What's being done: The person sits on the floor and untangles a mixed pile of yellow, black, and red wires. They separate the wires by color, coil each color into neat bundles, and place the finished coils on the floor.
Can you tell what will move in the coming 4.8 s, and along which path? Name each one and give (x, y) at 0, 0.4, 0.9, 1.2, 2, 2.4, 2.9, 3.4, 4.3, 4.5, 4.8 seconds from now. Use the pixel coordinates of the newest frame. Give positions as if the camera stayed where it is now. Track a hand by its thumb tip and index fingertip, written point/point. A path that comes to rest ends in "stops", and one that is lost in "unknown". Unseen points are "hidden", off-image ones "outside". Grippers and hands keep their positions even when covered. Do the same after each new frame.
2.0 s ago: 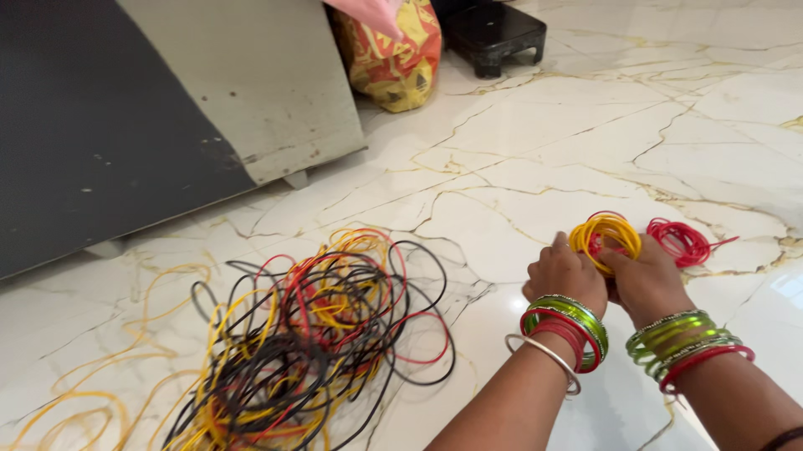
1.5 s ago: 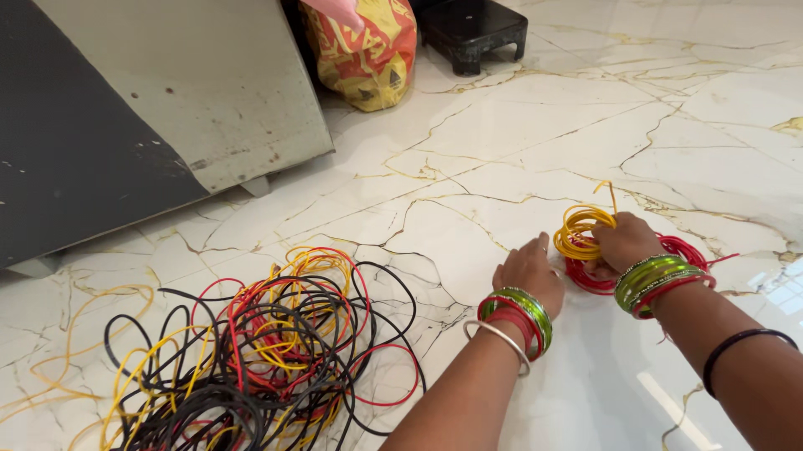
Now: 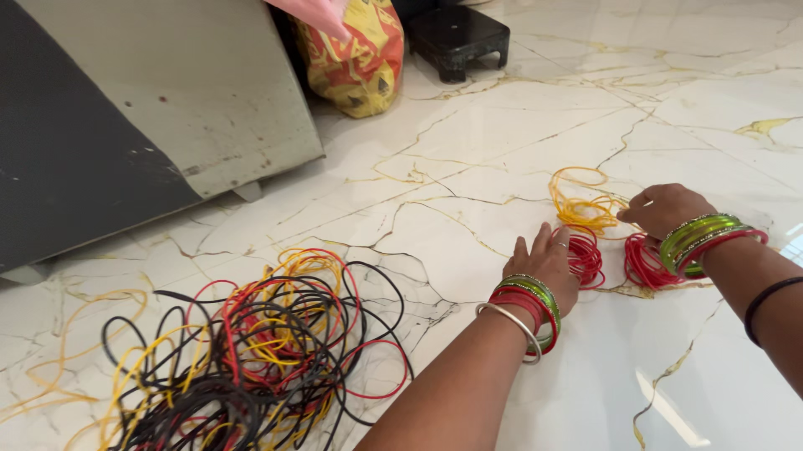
tangled pile of black, yellow and red wires: (257, 357) (257, 357) (257, 357) (257, 357) (257, 357) (288, 340) (264, 362) (180, 384) (230, 367) (229, 364) (221, 355)
left hand: (573, 281)/(561, 227) (474, 286)/(455, 229) (328, 296)/(304, 244) (294, 295)/(267, 249) (221, 370)/(207, 341) (215, 376)/(218, 361) (202, 374)/(207, 354) (152, 368)/(159, 356) (109, 361)/(131, 344) (67, 355)/(100, 328) (55, 353)/(92, 321)
right hand: (626, 219)/(639, 220) (514, 233)/(525, 226) (355, 268)/(371, 257) (321, 280)/(336, 265) (273, 310)/(278, 295) (255, 323)/(265, 308) (195, 308)/(211, 310) outside (155, 288)/(180, 298) (169, 340)/(182, 334) (168, 404)/(187, 383)

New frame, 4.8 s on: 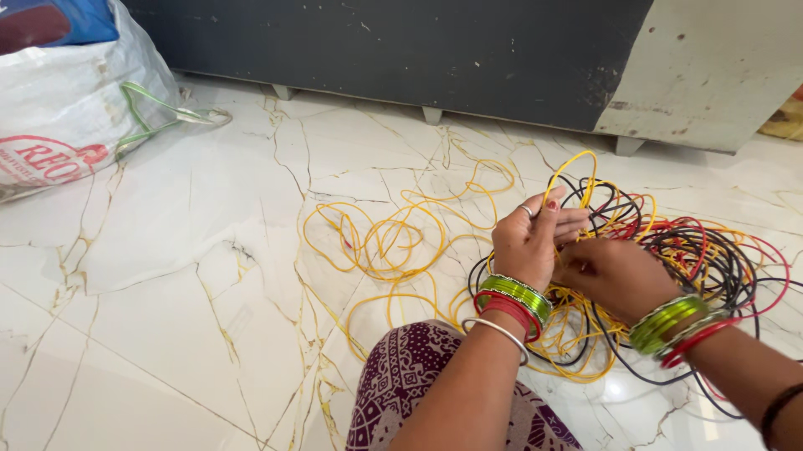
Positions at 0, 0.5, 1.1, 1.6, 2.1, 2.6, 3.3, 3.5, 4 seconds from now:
tangled pile of black, yellow and red wires: (634, 273) (613, 253) (605, 261) (602, 222) (609, 266) (594, 267) (585, 241) (592, 254) (609, 266)
left hand: (550, 200)/(566, 191) (551, 209)/(547, 197) (596, 275)/(515, 253) (568, 222)/(542, 171) (513, 257)/(471, 237) (595, 311)/(576, 251) (552, 249)/(503, 190) (540, 270)/(499, 215) (557, 289)/(559, 230)
right hand: (556, 279)/(567, 274) (616, 149)/(612, 153) (611, 320)/(614, 245) (654, 201)/(672, 186) (558, 350)/(551, 287) (626, 237)/(628, 223) (652, 241)/(666, 195) (667, 265)/(681, 223) (649, 324)/(644, 264)

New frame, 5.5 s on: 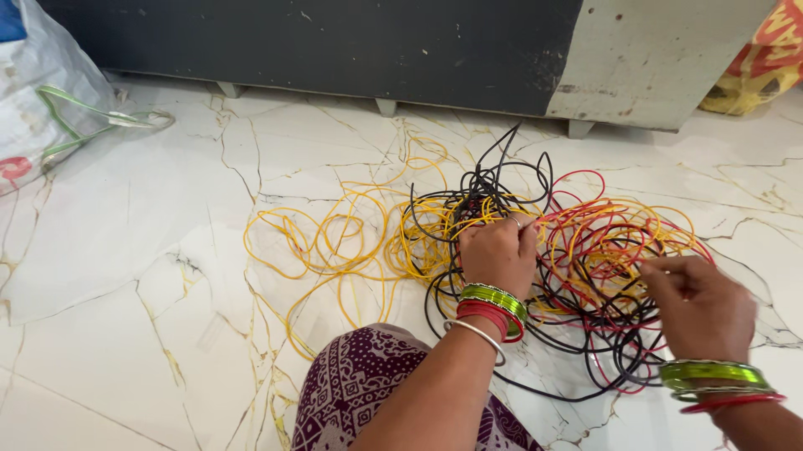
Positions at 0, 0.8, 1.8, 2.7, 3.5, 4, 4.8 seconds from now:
tangled pile of black, yellow and red wires: (558, 263) (554, 261) (611, 280) stops
long red wire: hidden (669, 176) (687, 76) (745, 89) outside (721, 94) (680, 80)
left hand: (533, 224)/(531, 226) (661, 253)/(668, 225) (715, 109)/(722, 120) (756, 33)/(791, 48) (728, 193)/(695, 143) (720, 132)/(727, 153) (670, 133)/(670, 92)
right hand: (643, 270)/(648, 267) (682, 171)/(679, 181) (754, 180)/(713, 198) (658, 231)/(662, 204) outside (789, 118)/(756, 79) (770, 104)/(729, 122)

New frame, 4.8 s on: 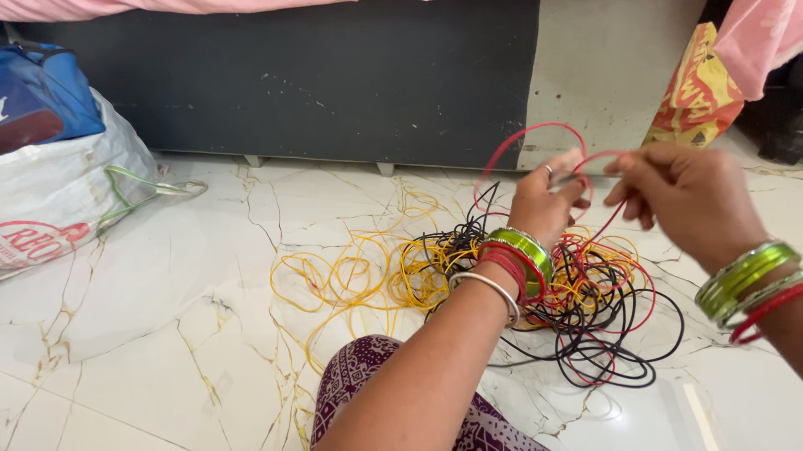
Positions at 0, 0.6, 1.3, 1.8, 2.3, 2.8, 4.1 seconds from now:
long red wire: (580, 150) (596, 103) (607, 101) (636, 55) (611, 106) (564, 112) (611, 56)
left hand: (583, 184)/(581, 157) (627, 140)/(643, 141) (609, 118)/(626, 112) (598, 269)/(602, 268) (624, 169)/(626, 165) (615, 209)/(615, 232) (645, 141)/(643, 141)
right hand: (628, 165)/(612, 176) (658, 112)/(657, 96) (616, 192)/(606, 212) (679, 101)/(662, 130) (634, 160)/(621, 168) (634, 174)/(627, 181) (633, 189)/(627, 191)

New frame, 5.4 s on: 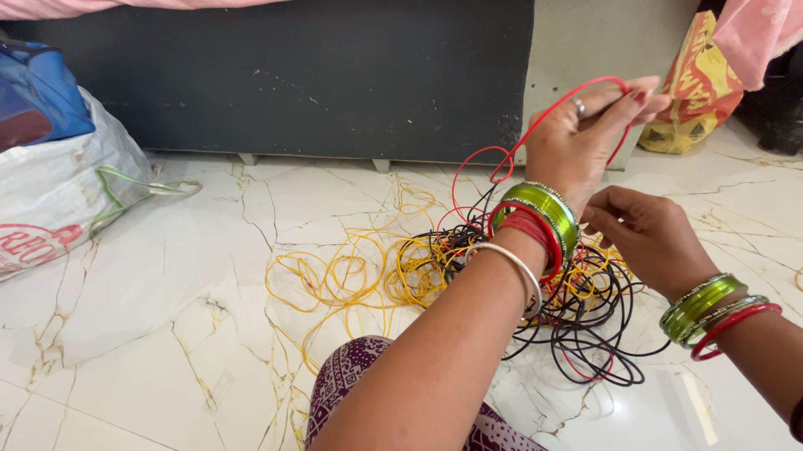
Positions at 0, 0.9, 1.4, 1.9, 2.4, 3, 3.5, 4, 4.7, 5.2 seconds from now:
tangled pile of black, yellow and red wires: (540, 286) (542, 286) (542, 283) (552, 288) (558, 295) (556, 293) (557, 294) (576, 299) (590, 305) (586, 291)
long red wire: (590, 85) (620, 178) (684, 97) (556, 105) (540, 77) (551, 78) (625, 168) (539, 114) (560, 211) (583, 214)
left hand: (641, 92)/(654, 91) (597, 190)/(595, 182) (590, 207)/(588, 208) (617, 145)/(619, 138) (649, 43)/(657, 44) (643, 61)/(653, 62) (584, 213)/(589, 204) (620, 142)/(621, 139) (585, 237)/(585, 230) (581, 247)/(583, 215)
right hand: (593, 215)/(590, 214) (614, 178)/(615, 178) (652, 106)/(642, 109) (627, 156)/(613, 160) (599, 258)/(601, 259) (593, 206)/(590, 210) (648, 106)/(631, 125) (599, 202)/(595, 197) (628, 136)/(616, 150) (626, 105)/(613, 124)

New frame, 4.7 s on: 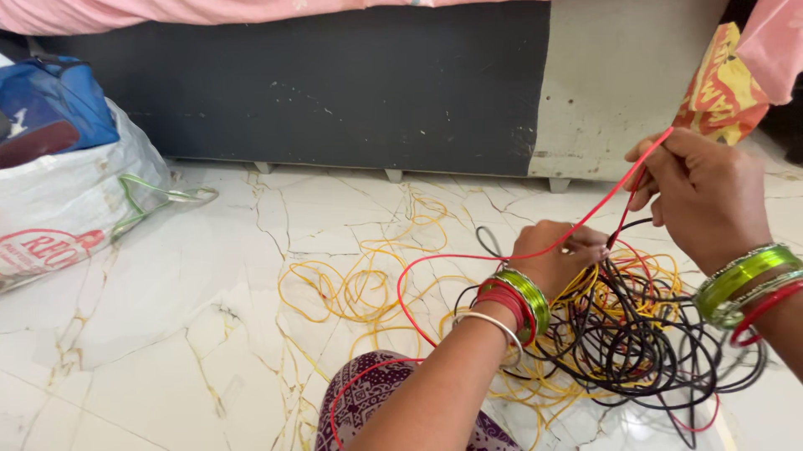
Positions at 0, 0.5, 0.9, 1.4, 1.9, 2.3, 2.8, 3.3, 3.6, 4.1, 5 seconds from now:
tangled pile of black, yellow and red wires: (609, 323) (604, 308) (568, 226) (552, 243) (542, 252) (540, 254) (545, 276) (539, 280) (536, 282) stops
long red wire: (577, 225) (601, 230) (671, 227) (516, 354) (519, 359) (522, 384) (534, 428) (524, 392) (509, 371) (526, 399) (529, 394)
left hand: (603, 252)/(603, 245) (598, 262)/(601, 229) (586, 177)/(598, 162) (562, 306)/(572, 292) (574, 303)/(580, 304) (568, 309)/(567, 312) (635, 379)/(630, 386) (540, 275)/(550, 322) (525, 273)/(500, 269) (561, 318)/(569, 301) (576, 294)/(565, 297)
right hand: (649, 151)/(636, 165) (647, 120)/(633, 138) (692, 76)/(664, 107) (596, 311)/(587, 301) (592, 348)/(583, 318) (583, 294)/(573, 302) (584, 302)/(587, 303) (580, 299)/(584, 294) (598, 308)/(601, 312) (602, 305)/(598, 313) (598, 300)/(610, 305)

